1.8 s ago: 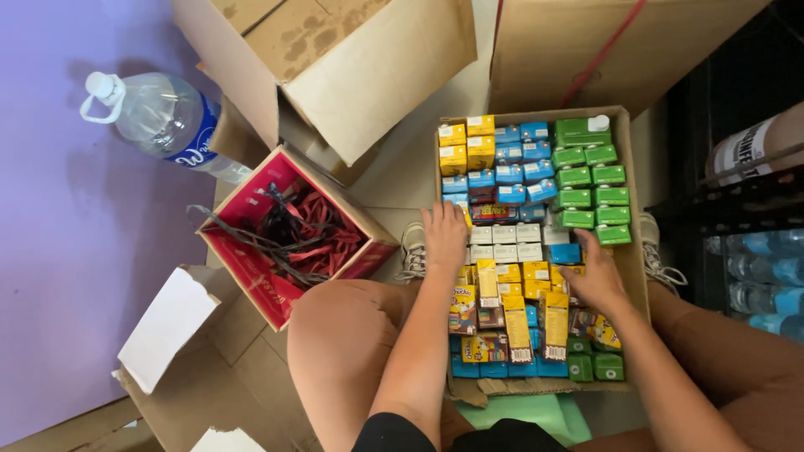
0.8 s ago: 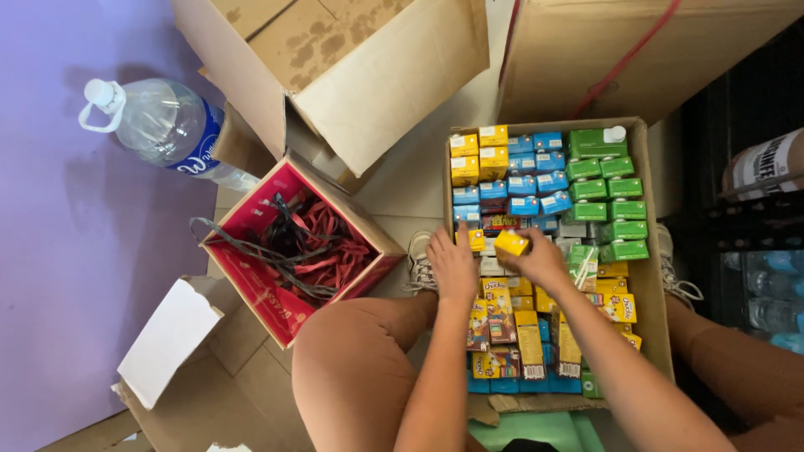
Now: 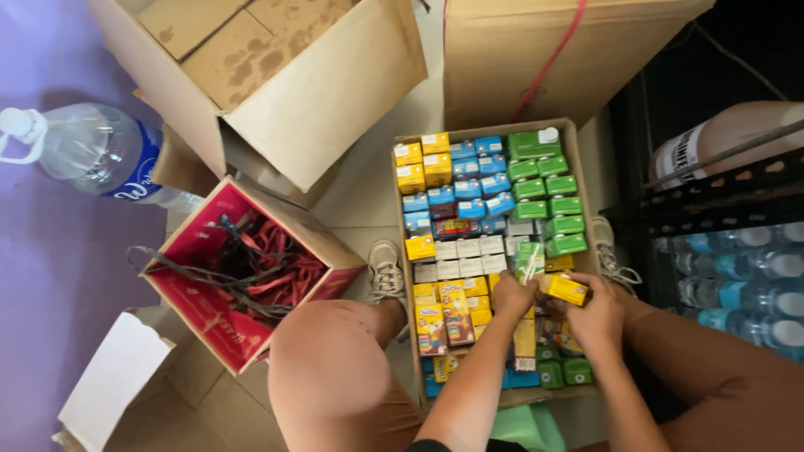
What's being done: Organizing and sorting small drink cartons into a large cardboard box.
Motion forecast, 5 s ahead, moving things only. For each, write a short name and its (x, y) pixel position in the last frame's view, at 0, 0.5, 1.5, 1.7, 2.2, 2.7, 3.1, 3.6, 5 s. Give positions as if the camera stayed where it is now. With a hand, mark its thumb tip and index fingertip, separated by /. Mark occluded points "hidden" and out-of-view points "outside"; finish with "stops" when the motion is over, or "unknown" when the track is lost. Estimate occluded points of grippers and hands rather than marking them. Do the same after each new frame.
yellow drink carton: (563, 290) (562, 284) (534, 263) (540, 267) (536, 267) (561, 257) stops
green drink carton: (529, 260) (525, 235) (535, 241) (536, 243) (549, 238) stops
yellow drink carton: (525, 340) (525, 340) (525, 340) (525, 340) (525, 340) (534, 357) (532, 310) (475, 249) (436, 278)
left hand: (537, 281)/(509, 275) (508, 231)/(519, 258) (516, 234)/(535, 241) (526, 239)/(527, 246) (521, 236)/(527, 239) (512, 291)/(502, 283) (504, 309)/(499, 300) (434, 276)/(425, 241) (465, 328)/(436, 305)
right hand: (561, 299)/(575, 276) (570, 300)/(574, 275) (551, 275)/(549, 258) (561, 275)/(550, 259) (555, 273)/(545, 247) (521, 336)/(555, 316) (526, 318)/(543, 286) (490, 253)/(491, 232) (468, 315)/(476, 299)

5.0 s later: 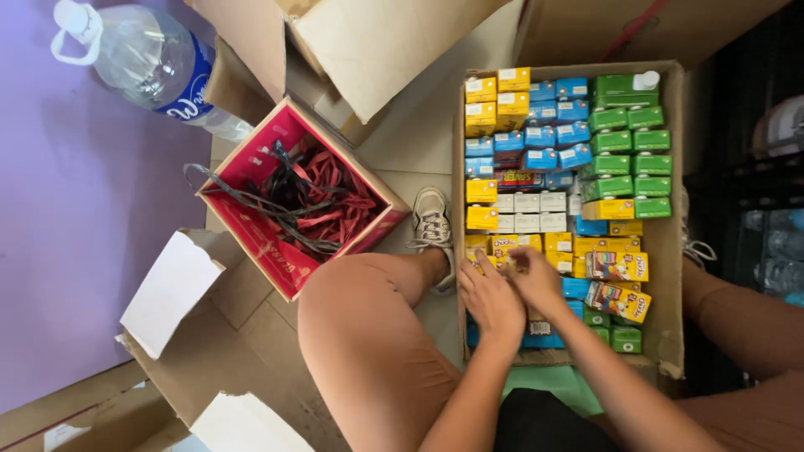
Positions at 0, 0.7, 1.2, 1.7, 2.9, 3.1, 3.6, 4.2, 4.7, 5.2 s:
yellow drink carton: (500, 262) (498, 263) (564, 199) (563, 194) (573, 200) (560, 189) (549, 193) hidden hidden (533, 244)
yellow drink carton: hidden hidden hidden hidden (537, 230) (528, 189) (519, 166) stops
left hand: (504, 277)/(476, 251) (517, 297)/(489, 258) (519, 275)/(490, 244) (513, 280)/(485, 243) (549, 250)/(535, 221) (540, 206)/(531, 183) (532, 177)/(516, 152) (518, 287)/(524, 252) (488, 248)/(491, 230) (485, 246)/(486, 231)
right hand: (504, 267)/(514, 253) (508, 271)/(506, 252) (572, 220)/(568, 185) (580, 194)/(583, 183) (573, 213)/(577, 186) (572, 201)/(565, 181) (552, 211)/(550, 184) (524, 171)/(520, 155) (516, 233)/(547, 200) (516, 263)/(545, 226)

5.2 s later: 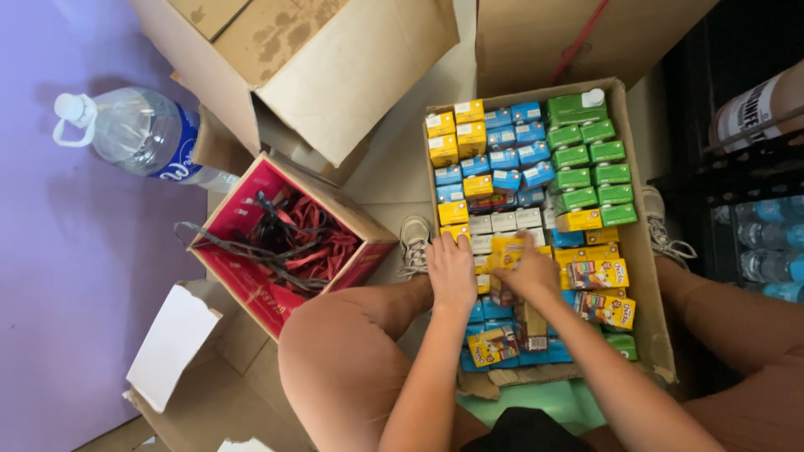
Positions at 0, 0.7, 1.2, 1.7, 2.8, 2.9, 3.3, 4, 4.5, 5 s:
yellow drink carton: (506, 252) (481, 280) hidden hidden hidden hidden hidden hidden hidden hidden
yellow drink carton: (535, 326) (535, 326) (528, 289) (508, 297) (484, 215) stops
yellow drink carton: (598, 274) (598, 274) (598, 274) (598, 274) (598, 274) (598, 274) (598, 266) (538, 226) (484, 190) (483, 190)
left hand: (462, 259)/(461, 245) (470, 265)/(472, 223) (489, 247)/(475, 215) (487, 244)/(471, 213) (489, 247)/(482, 213) (489, 246)/(484, 212) (490, 247)/(483, 214) (487, 247)/(488, 218) (490, 249)/(487, 213) (494, 252)/(484, 213)
right hand: (496, 272)/(520, 234) (473, 293)/(490, 264) (508, 306)/(527, 267) (517, 306)/(513, 280) (487, 231)/(491, 196) (506, 241)/(512, 204) (582, 268)/(580, 258) (558, 242)/(550, 223) (493, 197)/(479, 176) (484, 205)/(484, 191)

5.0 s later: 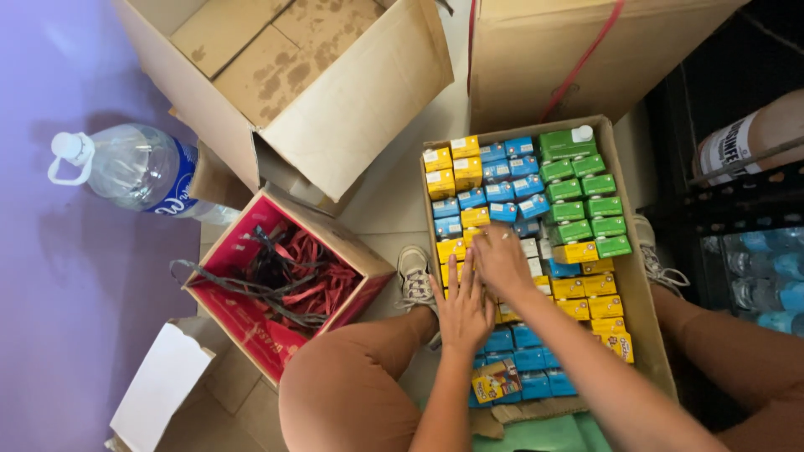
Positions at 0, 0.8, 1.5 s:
yellow drink carton: (495, 380) (485, 389) (517, 263)
right hand: (475, 250)/(475, 236) (501, 390)/(496, 365) (501, 275)/(534, 252)

